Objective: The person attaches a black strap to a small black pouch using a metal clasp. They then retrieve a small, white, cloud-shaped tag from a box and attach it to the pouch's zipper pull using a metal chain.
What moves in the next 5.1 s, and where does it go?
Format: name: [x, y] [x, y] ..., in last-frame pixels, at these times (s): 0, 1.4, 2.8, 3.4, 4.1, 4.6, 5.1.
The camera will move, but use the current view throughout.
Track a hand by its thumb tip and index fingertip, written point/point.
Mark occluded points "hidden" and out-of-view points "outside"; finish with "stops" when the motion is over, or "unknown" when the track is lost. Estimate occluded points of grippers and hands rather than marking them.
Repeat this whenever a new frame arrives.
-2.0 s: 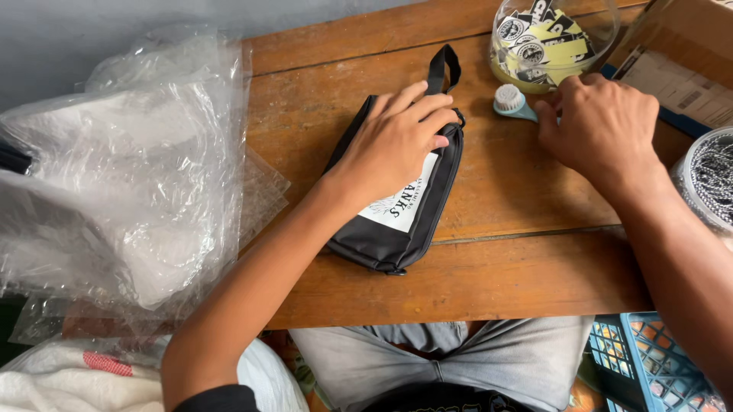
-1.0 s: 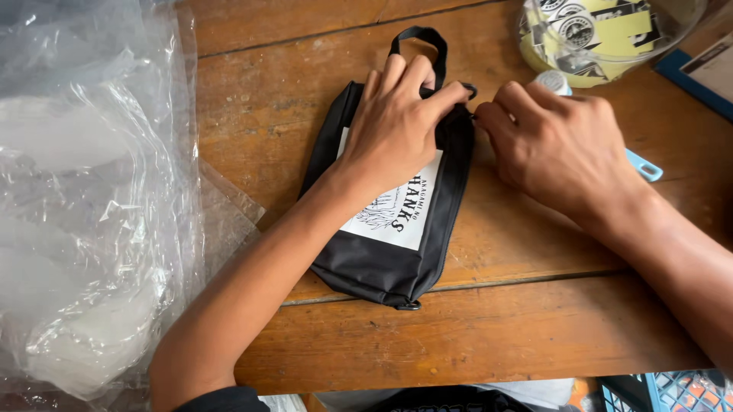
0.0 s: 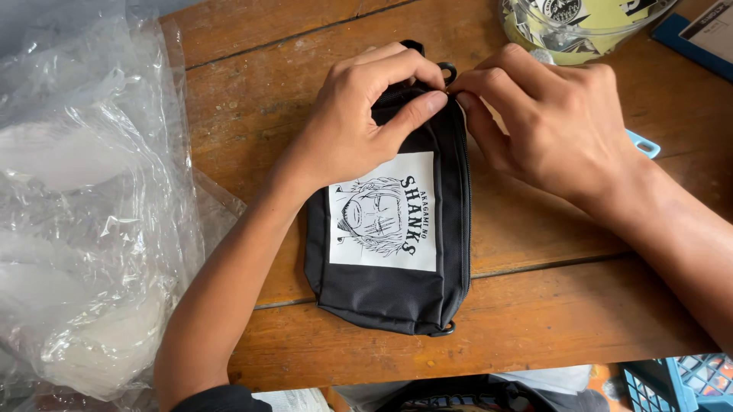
black zip pouch with white printed patch: [389, 211] [369, 252] [387, 228] [356, 171] [404, 196] [409, 192] [406, 180]
left hand: [441, 96]/[441, 93] [456, 156]/[393, 145] [445, 106]/[459, 108] [321, 48]/[338, 44] [386, 50]/[409, 61] [468, 131]/[429, 144] [445, 136]/[410, 155]
right hand: [468, 85]/[463, 82] [460, 131]/[460, 131] [480, 115]/[482, 109] [448, 242]/[473, 242] [461, 179]/[433, 129] [447, 192]/[461, 126] [437, 203]/[430, 196]

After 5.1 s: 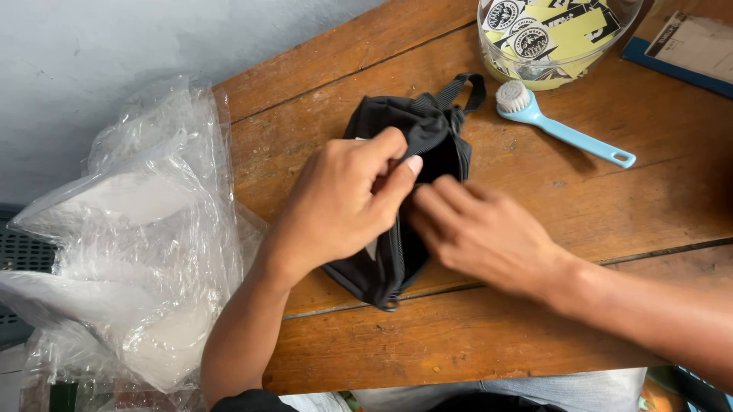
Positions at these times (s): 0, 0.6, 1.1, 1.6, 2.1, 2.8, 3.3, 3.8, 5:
black zip pouch with white printed patch: [395, 200] [386, 197] [356, 181] [353, 181] [346, 180] [332, 182] [338, 195] [335, 203] [349, 209]
black shoulder strap with clasps: hidden hidden [560, 264] [580, 272] [535, 293] [502, 258] [502, 258] [502, 258] [535, 239]
left hand: [414, 162]/[386, 179] [408, 171]/[383, 179] [403, 167]/[376, 172] [408, 207]/[382, 186] [337, 280]/[333, 243] [339, 269]/[333, 249] [320, 281]/[323, 272] [325, 281]/[318, 279] [408, 171]/[450, 152]
right hand: [431, 220]/[425, 214] [458, 238]/[415, 228] [573, 240]/[520, 200] [495, 202]/[485, 182] [465, 210]/[455, 189] [356, 266]/[385, 257] [382, 257]/[397, 255] [451, 219]/[448, 200] [447, 202]/[454, 167]

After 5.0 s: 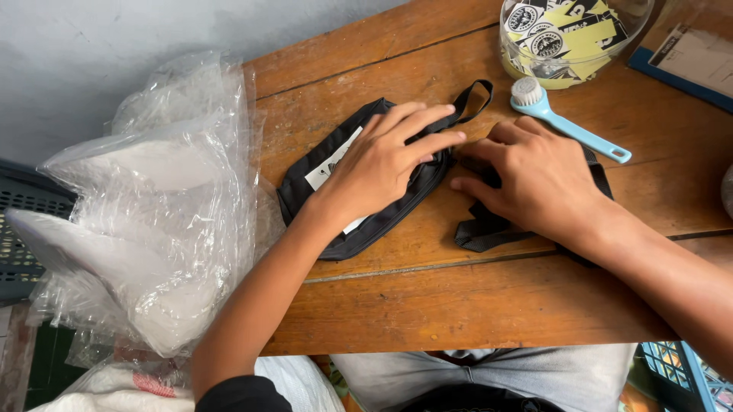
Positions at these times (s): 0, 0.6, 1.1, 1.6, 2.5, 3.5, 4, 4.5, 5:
black zip pouch with white printed patch: [364, 181] [368, 193] [378, 188] [378, 203] [380, 229] stops
black shoulder strap with clasps: [533, 212] [530, 191] [552, 200] [515, 205] [539, 181] [542, 196] [550, 202] [542, 205] [529, 213]
left hand: [422, 151]/[462, 134] [451, 133]/[442, 140] [406, 107]/[427, 105] [437, 115]/[436, 122] [462, 170]/[468, 142] [454, 154]/[448, 159] [448, 164]/[454, 148] [452, 158]/[455, 157] [454, 154]/[450, 156]
right hand: [454, 184]/[463, 153] [456, 174]/[473, 174] [426, 248]/[441, 253] [451, 186]/[475, 162] [479, 166]/[477, 166] [462, 160]/[474, 145] [485, 157]/[489, 154] [477, 161]/[485, 172] [477, 163]/[495, 189]

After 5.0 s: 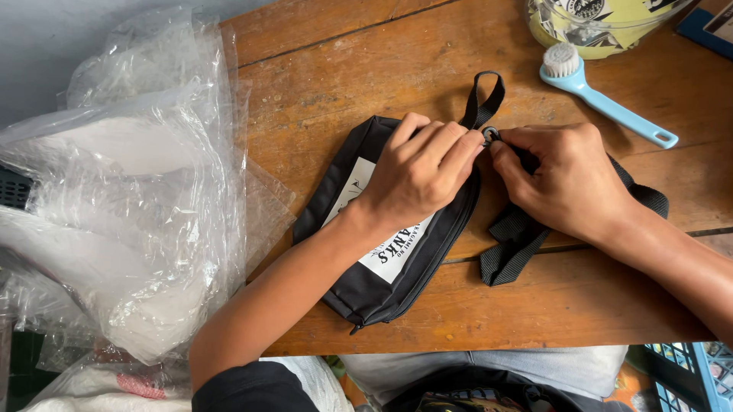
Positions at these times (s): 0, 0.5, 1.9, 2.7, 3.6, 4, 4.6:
black zip pouch with white printed patch: [387, 223] [389, 220] [387, 212] [384, 209] [384, 211] [385, 213] [329, 194]
black shoulder strap with clasps: [561, 206] [545, 209] [530, 224] [526, 222] [549, 215] [573, 203] [547, 199]
left hand: [482, 138]/[476, 141] [478, 135]/[480, 129] [471, 132]/[473, 128] [465, 133]/[473, 132] [466, 126]/[468, 126] [469, 125]/[468, 122] [505, 184]/[535, 148]
right hand: [502, 147]/[522, 177] [493, 144]/[513, 168] [495, 130]/[495, 168] [484, 138]/[507, 176] [479, 146]/[498, 161] [492, 139]/[489, 130] [568, 193]/[565, 134]

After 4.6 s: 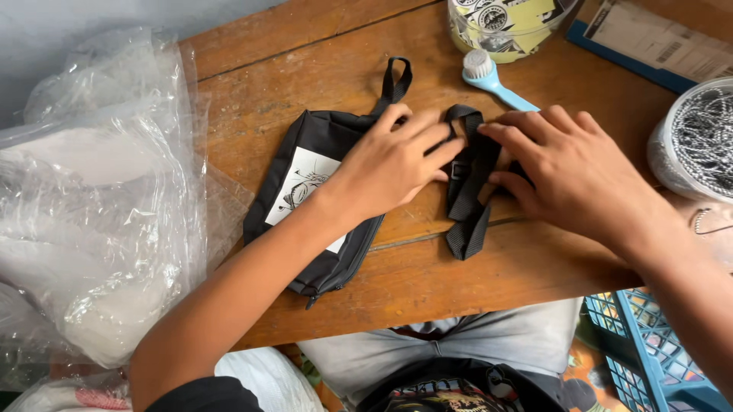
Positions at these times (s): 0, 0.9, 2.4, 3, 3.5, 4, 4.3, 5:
black zip pouch with white printed patch: [318, 200] [318, 200] [318, 200] [295, 194] [324, 173] [339, 169] [343, 166] [352, 146]
black shoulder strap with clasps: [475, 183] [537, 208] [470, 155] [459, 157] [465, 146] [475, 147] [474, 146] [479, 143]
left hand: [443, 174]/[462, 140] [479, 190]/[517, 118] [398, 255]/[389, 149] [316, 277]/[323, 280] [370, 233]/[386, 231] [375, 238]/[400, 236] [374, 204]/[399, 189] [390, 191]/[414, 169]
right hand: [492, 177]/[484, 126] [609, 185]/[592, 175] [536, 176]/[514, 163] [399, 236]/[385, 227] [395, 224]/[412, 199] [435, 231]/[425, 228] [431, 218]/[434, 225] [430, 200]/[445, 197]

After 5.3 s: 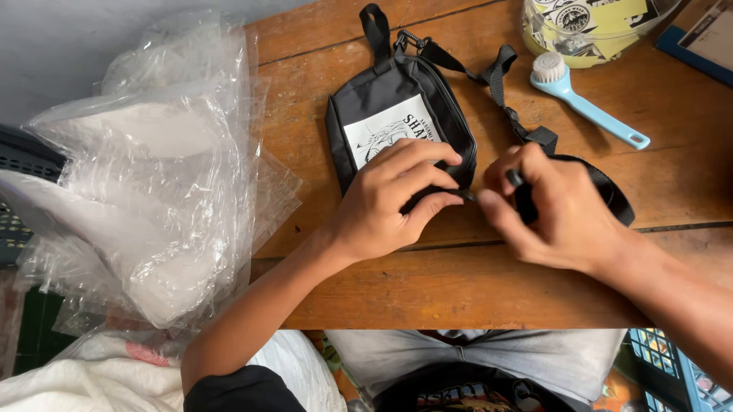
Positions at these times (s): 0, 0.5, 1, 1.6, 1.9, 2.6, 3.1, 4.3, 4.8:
black zip pouch with white printed patch: [401, 137] [390, 133] [387, 131] [380, 135] [377, 138] [375, 137] [366, 125] [353, 175] [358, 172]
black shoulder strap with clasps: [541, 143] [540, 146] [539, 145] [531, 145] [523, 146] [519, 146] [511, 137] [599, 145] [615, 155]
left hand: [459, 194]/[451, 186] [457, 202]/[459, 190] [454, 201]/[452, 197] [454, 193]/[450, 204] [448, 189]/[437, 220] [442, 181]/[430, 210] [456, 225]/[421, 217] [409, 177]/[382, 183] [346, 162]/[335, 180]
right hand: [485, 194]/[506, 186] [496, 199]/[486, 185] [491, 204]/[490, 194] [490, 189]/[484, 180] [487, 190]/[483, 185] [479, 194]/[480, 183] [500, 166]/[503, 157] outside [721, 46]/[728, 75]

